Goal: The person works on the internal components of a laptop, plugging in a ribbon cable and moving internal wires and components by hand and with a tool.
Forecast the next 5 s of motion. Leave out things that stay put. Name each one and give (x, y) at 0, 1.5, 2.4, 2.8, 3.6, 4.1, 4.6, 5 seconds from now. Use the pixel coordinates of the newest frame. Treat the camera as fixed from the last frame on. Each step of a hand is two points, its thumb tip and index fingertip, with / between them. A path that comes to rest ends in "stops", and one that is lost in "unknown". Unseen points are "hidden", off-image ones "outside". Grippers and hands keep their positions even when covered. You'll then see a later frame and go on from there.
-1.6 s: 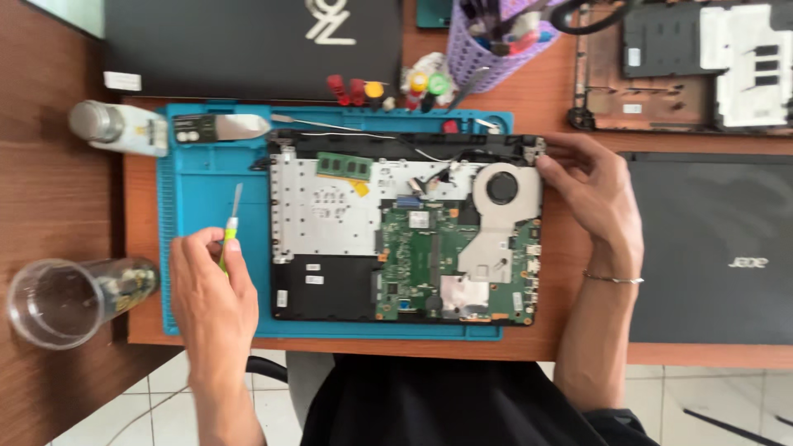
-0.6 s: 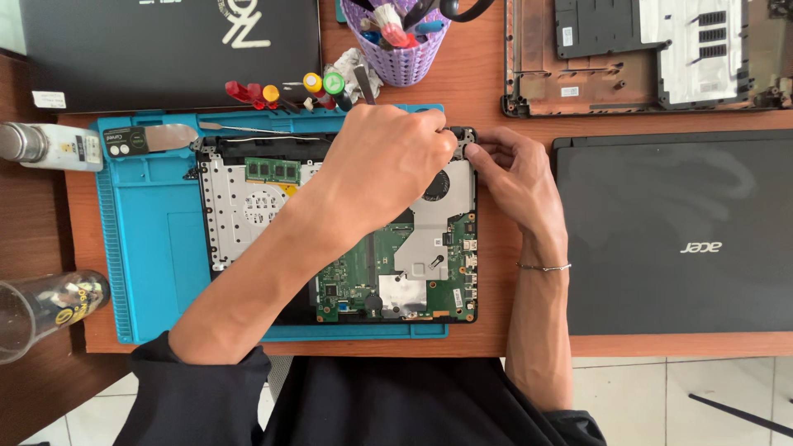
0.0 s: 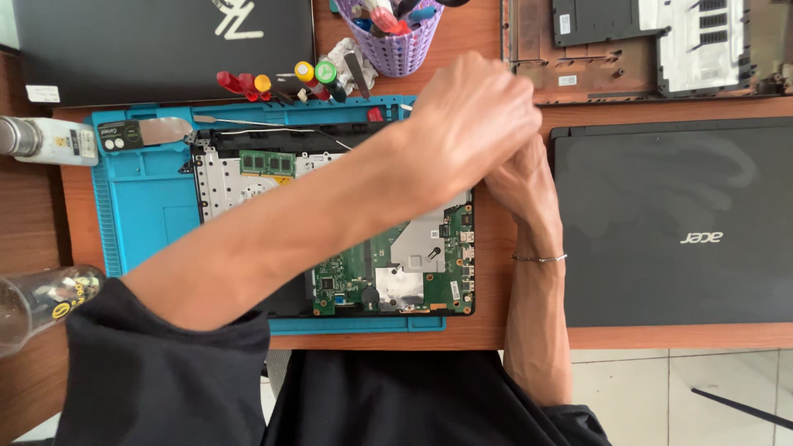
left hand: (475, 136)/(480, 133) (461, 172)/(483, 139) (473, 138)/(485, 131) (480, 142)/(483, 141) (445, 151)/(461, 139) (445, 156)/(455, 143) (425, 139)/(421, 139) (415, 156)/(391, 154)
right hand: (468, 135)/(472, 126) (463, 137)/(471, 121) (469, 136)/(474, 128) (470, 134)/(474, 127) (486, 136)/(486, 143) (480, 146)/(483, 123) (467, 152)/(477, 138) (470, 147)/(475, 138)

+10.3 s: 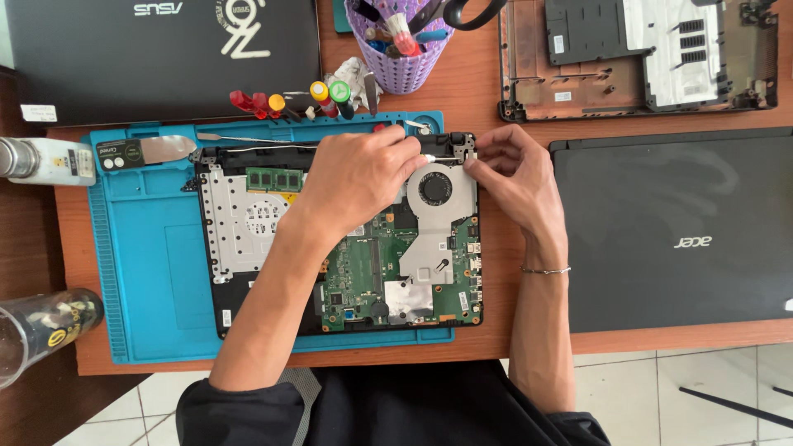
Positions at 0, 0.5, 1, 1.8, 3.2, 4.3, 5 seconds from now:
lime green screwdriver: (425, 159) (425, 158) (426, 160) (427, 159) hidden (178, 261) (175, 273)
left hand: (426, 159)/(404, 163) (427, 156)/(404, 163) (426, 158)/(404, 164) (430, 160)/(403, 166) (467, 162)/(477, 153) (199, 248)/(188, 245) (189, 256)/(175, 249)

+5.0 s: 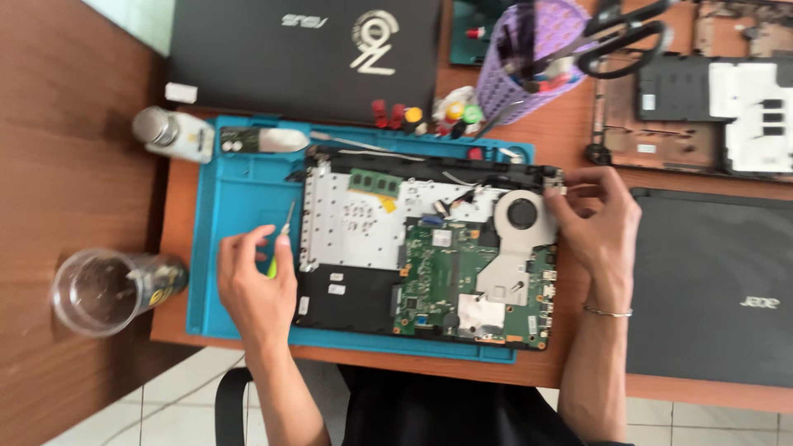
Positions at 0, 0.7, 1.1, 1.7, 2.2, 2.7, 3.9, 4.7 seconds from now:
lime green screwdriver: (279, 249) (258, 224) stops
metal tweezers: (492, 121) (492, 121) (495, 115) (504, 105) (493, 191) (492, 206) (502, 184) (503, 182)
left hand: (284, 237)/(275, 228) (486, 144)/(479, 106) (499, 120)/(492, 118) (509, 112)/(504, 109) (482, 192)/(481, 182) (482, 209)/(473, 200) (472, 194)/(493, 179) (474, 197)/(494, 180)
right hand: (551, 190)/(569, 180) (555, 196)/(557, 182) (553, 196)/(563, 183) (549, 197)/(562, 182) (538, 216)/(553, 186) (555, 205)/(562, 198) (554, 197)/(569, 172) (553, 196)/(569, 172)

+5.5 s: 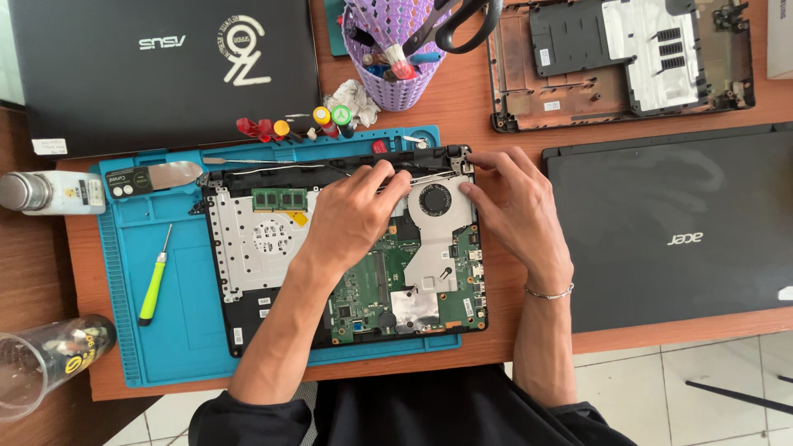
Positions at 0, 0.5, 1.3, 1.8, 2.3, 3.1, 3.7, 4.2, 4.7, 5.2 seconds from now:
left hand: (392, 193)/(401, 178) (393, 193)/(401, 179) (387, 207)/(402, 181) (393, 199)/(401, 181) (406, 193)/(401, 181) (407, 191)/(400, 189) (414, 185)/(399, 186) (421, 192)/(401, 189) (413, 194)/(404, 184) (411, 194)/(404, 187)

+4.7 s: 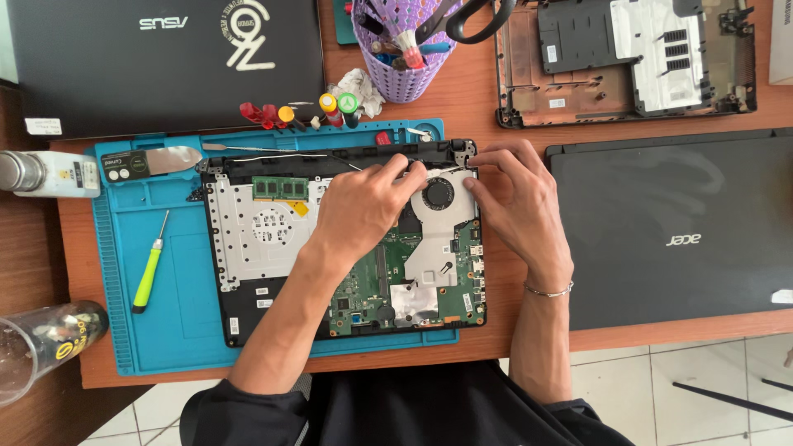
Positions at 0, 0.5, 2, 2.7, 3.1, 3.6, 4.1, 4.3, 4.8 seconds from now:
left hand: (420, 186)/(411, 175) (418, 185)/(411, 178) (418, 185)/(411, 177) (428, 183)/(415, 183) (417, 185)/(416, 178) (432, 178)/(416, 180) (418, 173)/(423, 166) (428, 172)/(427, 167) (426, 184)/(414, 181)

